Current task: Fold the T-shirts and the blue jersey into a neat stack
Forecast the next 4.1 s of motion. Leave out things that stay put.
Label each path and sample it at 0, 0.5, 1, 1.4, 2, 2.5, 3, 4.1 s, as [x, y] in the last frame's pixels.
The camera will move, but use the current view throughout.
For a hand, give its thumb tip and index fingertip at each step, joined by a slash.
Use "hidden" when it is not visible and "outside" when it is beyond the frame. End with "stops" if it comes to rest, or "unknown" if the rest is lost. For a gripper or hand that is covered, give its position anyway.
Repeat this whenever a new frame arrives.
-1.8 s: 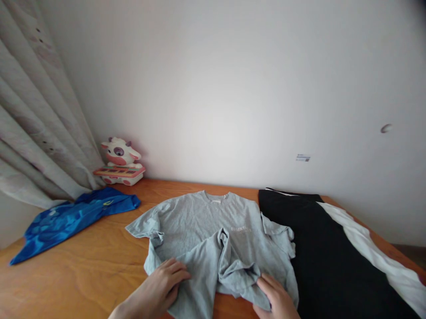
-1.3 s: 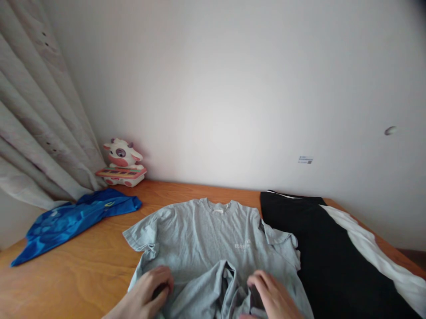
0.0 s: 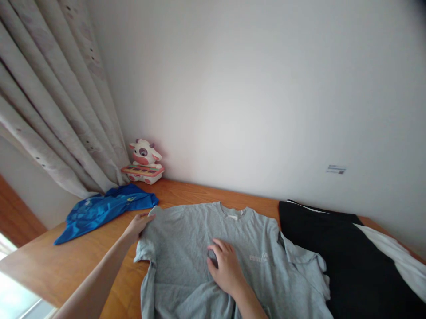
left hand: [156, 212]/[151, 213] [176, 229]/[178, 218] [169, 265]/[178, 255] [172, 268]/[183, 258] [198, 242]/[203, 231] [200, 223]/[199, 212] [201, 222]/[199, 213] [197, 219]/[196, 213]
right hand: [212, 258]/[207, 250] [212, 257]/[209, 246] [210, 239]/[214, 233] [218, 232]/[218, 235] [220, 235]/[220, 227] [221, 235]/[219, 227] [222, 236]/[217, 232] [296, 255]/[297, 254]

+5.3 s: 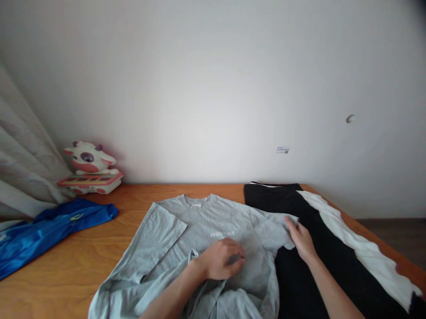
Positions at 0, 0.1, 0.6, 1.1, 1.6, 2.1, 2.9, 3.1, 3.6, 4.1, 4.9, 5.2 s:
left hand: [242, 268]/[246, 263] [246, 264]/[250, 249] [225, 224]/[233, 220] [220, 225]/[218, 219] [210, 230]/[212, 222] [207, 229]/[212, 227] [239, 278]/[239, 242] [240, 277]/[237, 239] [202, 226]/[206, 221] [216, 237]/[220, 228] [205, 224]/[207, 217] [205, 228]/[208, 223]
right hand: [283, 216]/[282, 221] [285, 221]/[282, 222] [251, 214]/[247, 213] [258, 267]/[247, 259] [259, 272]/[251, 269] [248, 281]/[245, 283] [241, 210]/[237, 209] [237, 207]/[236, 207] [239, 211]/[236, 206] [227, 226]/[231, 214] [224, 219]/[223, 219] [218, 229]/[220, 220]

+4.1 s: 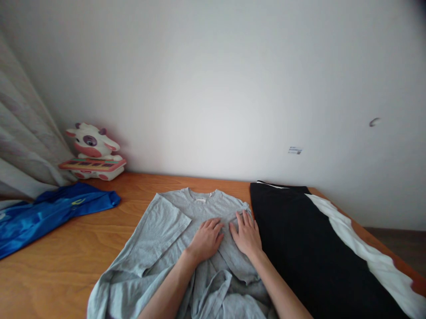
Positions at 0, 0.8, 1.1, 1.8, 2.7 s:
grey T-shirt: [195, 255] [197, 256] [198, 256] [199, 255] [203, 238]
left hand: [222, 235]/[226, 225] [210, 220]/[212, 213] [211, 225]/[214, 219] [168, 221]/[166, 211] [181, 202]/[178, 193]
right hand: [232, 224]/[237, 212] [230, 217]/[229, 217] [223, 226]/[226, 217] [220, 227]/[227, 215] [223, 212]/[229, 202]

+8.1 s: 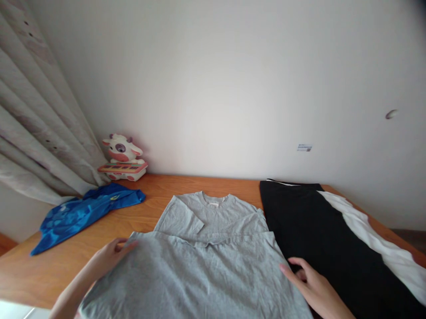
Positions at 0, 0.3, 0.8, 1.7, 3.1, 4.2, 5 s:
left hand: [135, 241]/[131, 242] [146, 229]/[143, 227] [150, 221]/[147, 221] [149, 216]/[146, 215] [138, 217]/[140, 216] [136, 239]/[141, 237] [164, 245]/[173, 252]
right hand: [286, 265]/[287, 264] [268, 238]/[269, 234] [269, 238]/[269, 232] [277, 233]/[279, 234] [282, 237]/[282, 242] [284, 264]/[283, 263] [270, 262]/[259, 267]

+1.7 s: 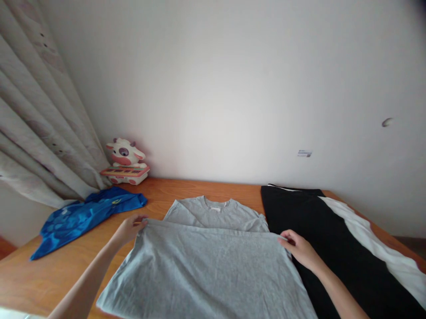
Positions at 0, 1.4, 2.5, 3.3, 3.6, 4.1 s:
left hand: [150, 221]/[147, 219] [140, 221]/[141, 221] [137, 244]/[142, 242] [166, 251]/[174, 257] [164, 250]/[173, 253] [163, 249]/[173, 248]
right hand: [279, 238]/[281, 240] [284, 242]/[284, 248] [287, 271]/[286, 269] [272, 269]/[261, 273] [282, 271]/[262, 266] [275, 265]/[263, 264]

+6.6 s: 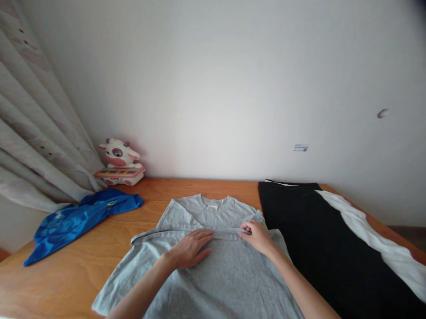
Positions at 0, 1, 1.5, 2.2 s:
left hand: [210, 251]/[217, 239] [178, 227]/[182, 226] [150, 222]/[152, 223] [205, 241]/[210, 227]
right hand: [241, 232]/[241, 229] [246, 228]/[244, 231] [248, 227]/[248, 229] [231, 240]/[229, 227]

